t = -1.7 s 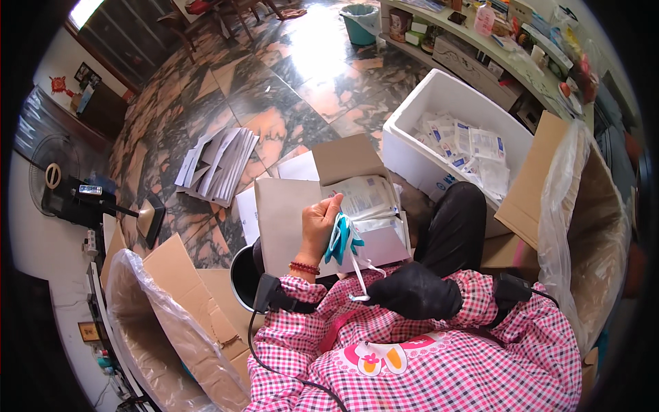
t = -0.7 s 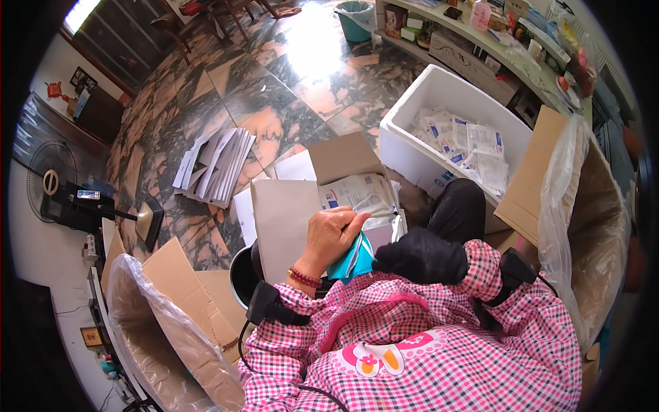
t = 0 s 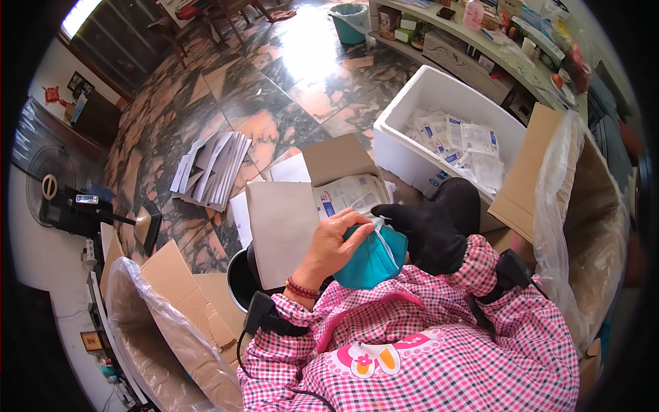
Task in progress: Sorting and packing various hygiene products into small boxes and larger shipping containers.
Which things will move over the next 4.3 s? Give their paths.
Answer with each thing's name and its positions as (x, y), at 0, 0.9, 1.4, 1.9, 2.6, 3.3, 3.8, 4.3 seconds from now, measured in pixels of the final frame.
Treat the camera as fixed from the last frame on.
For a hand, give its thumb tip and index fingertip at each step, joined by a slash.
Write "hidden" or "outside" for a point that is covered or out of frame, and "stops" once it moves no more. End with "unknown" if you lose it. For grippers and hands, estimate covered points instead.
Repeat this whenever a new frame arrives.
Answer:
bunch of teal face masks: (373, 256) (343, 237) (356, 258) (336, 252) (351, 261) (364, 265) (289, 229) (277, 222)
bunch of white elastic straps: (383, 239) (382, 262) (407, 286) (361, 275) (393, 233) (396, 235) (431, 220) hidden
bunch of white elastic straps: hidden hidden hidden hidden (358, 209) (360, 207) (350, 217) (336, 225)
left hand: (369, 228)/(367, 225) (340, 209)/(332, 214) (359, 226)/(344, 232) (336, 209)/(327, 227) (336, 216)/(340, 234) (360, 225)/(348, 239) (256, 199)/(272, 210) (275, 183)/(288, 208)
right hand: (391, 240)/(379, 215) (398, 268)/(393, 272) (381, 241)/(362, 227) (384, 282)/(373, 282) (392, 230)/(385, 229) (389, 226)/(385, 229) (469, 190)/(462, 198) unknown

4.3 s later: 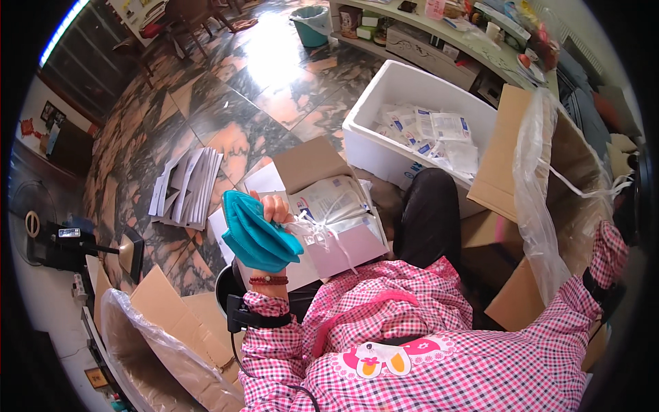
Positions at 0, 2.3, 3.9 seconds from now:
bunch of teal face masks: (258, 233) (266, 221) (295, 229)
bunch of white elastic straps: hidden (592, 180) (441, 154)
bunch of white elastic straps: (317, 229) (316, 208) (349, 222)
left hand: (252, 193)/(267, 218) (264, 172)/(279, 208) (298, 182)/(312, 217)

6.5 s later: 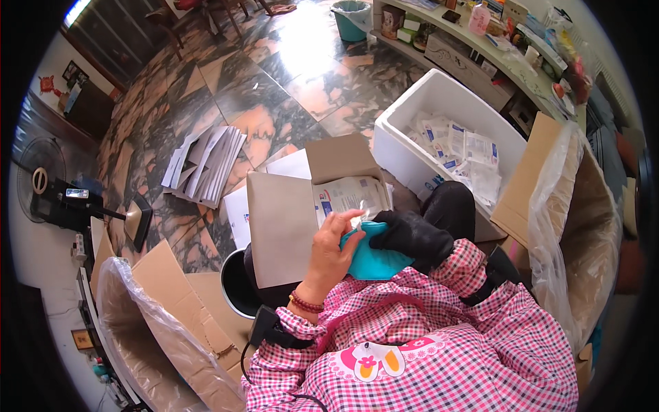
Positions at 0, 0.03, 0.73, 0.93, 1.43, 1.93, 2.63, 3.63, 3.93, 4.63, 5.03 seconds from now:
bunch of teal face masks: (375, 254) (375, 256) (388, 274) (389, 280) (381, 271) (388, 266) (380, 294) (385, 267) (387, 268) (394, 250) (407, 233)
bunch of white elastic straps: (360, 216) (359, 220) (357, 229) (359, 232) (356, 241) (328, 227) (361, 253) (343, 241) (350, 250) (352, 281) (334, 281)
left hand: (363, 235)/(362, 216) (364, 236)/(363, 217) (365, 253)/(365, 246) (365, 260)/(362, 254) (353, 294)/(349, 292) (338, 235)/(347, 243) (360, 259)/(359, 252) (355, 262)/(362, 238) (366, 263)/(368, 258) (341, 249)/(359, 262) (302, 260)/(320, 257)
right hand: (376, 242)/(371, 227) (375, 244)/(371, 229) (376, 258)/(375, 249) (371, 256)/(369, 253) (374, 249)/(368, 243) (377, 243)/(376, 242) (365, 268)/(367, 262) (372, 229)/(362, 228) (372, 233)/(367, 236) (378, 227)/(372, 241) (404, 202)/(398, 220)

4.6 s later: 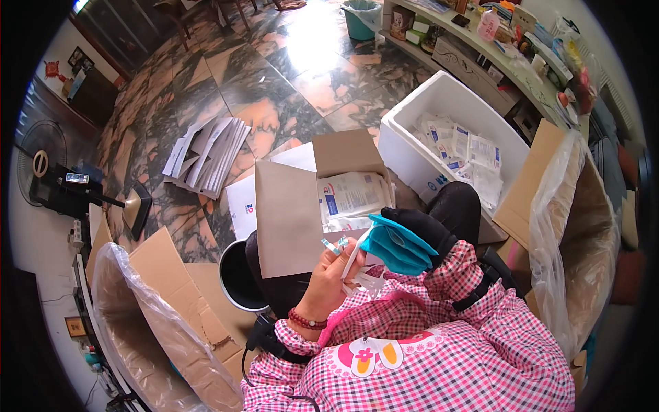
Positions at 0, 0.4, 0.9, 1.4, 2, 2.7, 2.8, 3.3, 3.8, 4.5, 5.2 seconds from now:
bunch of teal face masks: (398, 245) (412, 228) (392, 249) (402, 203) (366, 236) (347, 195) (348, 193) (316, 197) (358, 230) (354, 230) (366, 244)
bunch of white elastic straps: (355, 274) (338, 272) (354, 209) (310, 280) (347, 250) (348, 227) (350, 228) (404, 216) (600, 220) hidden hidden
left hand: (346, 241)/(363, 255) (307, 249)/(325, 246) (324, 210)/(338, 226) (280, 232)/(288, 251) (368, 239)/(355, 204) (319, 203)/(321, 219) (322, 204)/(324, 217) (294, 210)/(299, 209) (369, 255)/(362, 237) (360, 273)/(360, 242) (372, 261)/(367, 238)
right hand: (384, 221)/(377, 235) (411, 197)/(405, 215) (384, 209)/(368, 218) (394, 179)/(383, 188) (363, 229)/(364, 220) (373, 247)/(380, 194) (353, 252)/(361, 190) (421, 224)/(409, 214) (602, 228)/(604, 217) (380, 214)/(371, 199) (366, 224)/(358, 217)

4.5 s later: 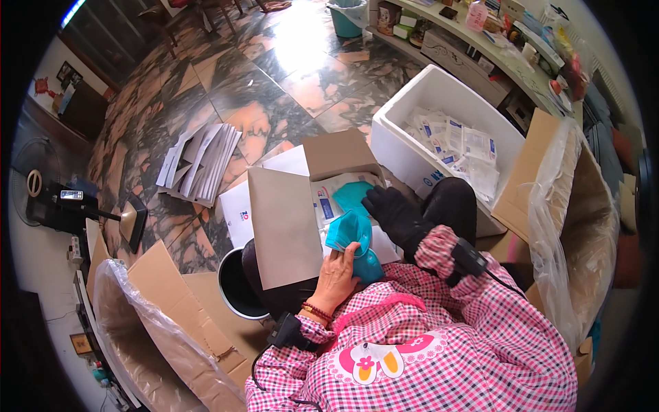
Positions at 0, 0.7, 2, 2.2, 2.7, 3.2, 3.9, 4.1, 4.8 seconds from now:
bunch of teal face masks: (350, 233) (363, 247) (139, 334) (144, 340) (173, 358) (160, 320) (147, 245) stops
large plastic-lined cardboard box: (163, 343) (163, 343) (163, 343) (163, 343) (163, 343) (145, 357) (135, 315) (132, 289) (148, 228)
left hand: (359, 275)/(357, 244) (370, 264)/(363, 240) (135, 348)/(129, 354) (143, 349)/(138, 355) (176, 355)/(173, 357) (166, 319)/(155, 323) (155, 278)/(148, 280) (154, 249)/(147, 251) (173, 200)/(164, 195)
right hand: (375, 214)/(366, 199) (361, 226)/(354, 219) (523, 182)/(526, 157) (532, 176)/(530, 174) (592, 180)/(594, 177) (556, 158)/(558, 149) (437, 177)/(435, 167) (417, 198)/(414, 186) (359, 254)/(352, 223)

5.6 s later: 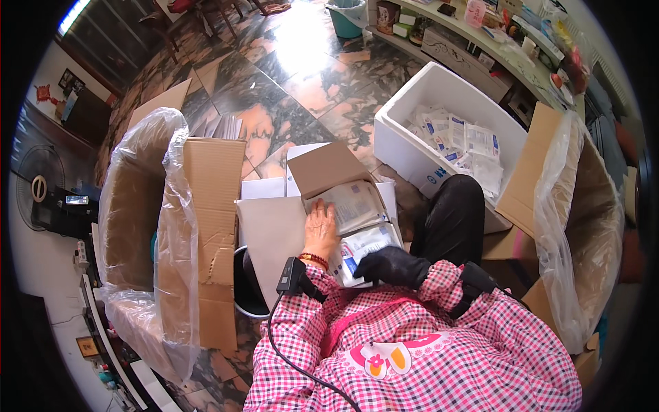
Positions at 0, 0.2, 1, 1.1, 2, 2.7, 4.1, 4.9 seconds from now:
teal masks in printed plastic wrappers: (366, 250) (363, 253) (345, 221) (347, 221) (356, 237) (360, 251) (379, 242) (359, 215)
left hand: (330, 226)/(331, 205) (330, 226)/(332, 210) (320, 223)/(313, 210) (321, 222)/(315, 210) (331, 222)/(328, 223) (337, 215)/(340, 225) (373, 249)/(358, 221) (356, 235)/(349, 213)
right hand: (367, 277)/(358, 277) (377, 274)/(365, 277) (349, 216)/(344, 199) (344, 216)/(339, 198) (338, 229)/(344, 218) (354, 246)/(359, 244) (367, 222)/(364, 217) (383, 202)/(384, 193)

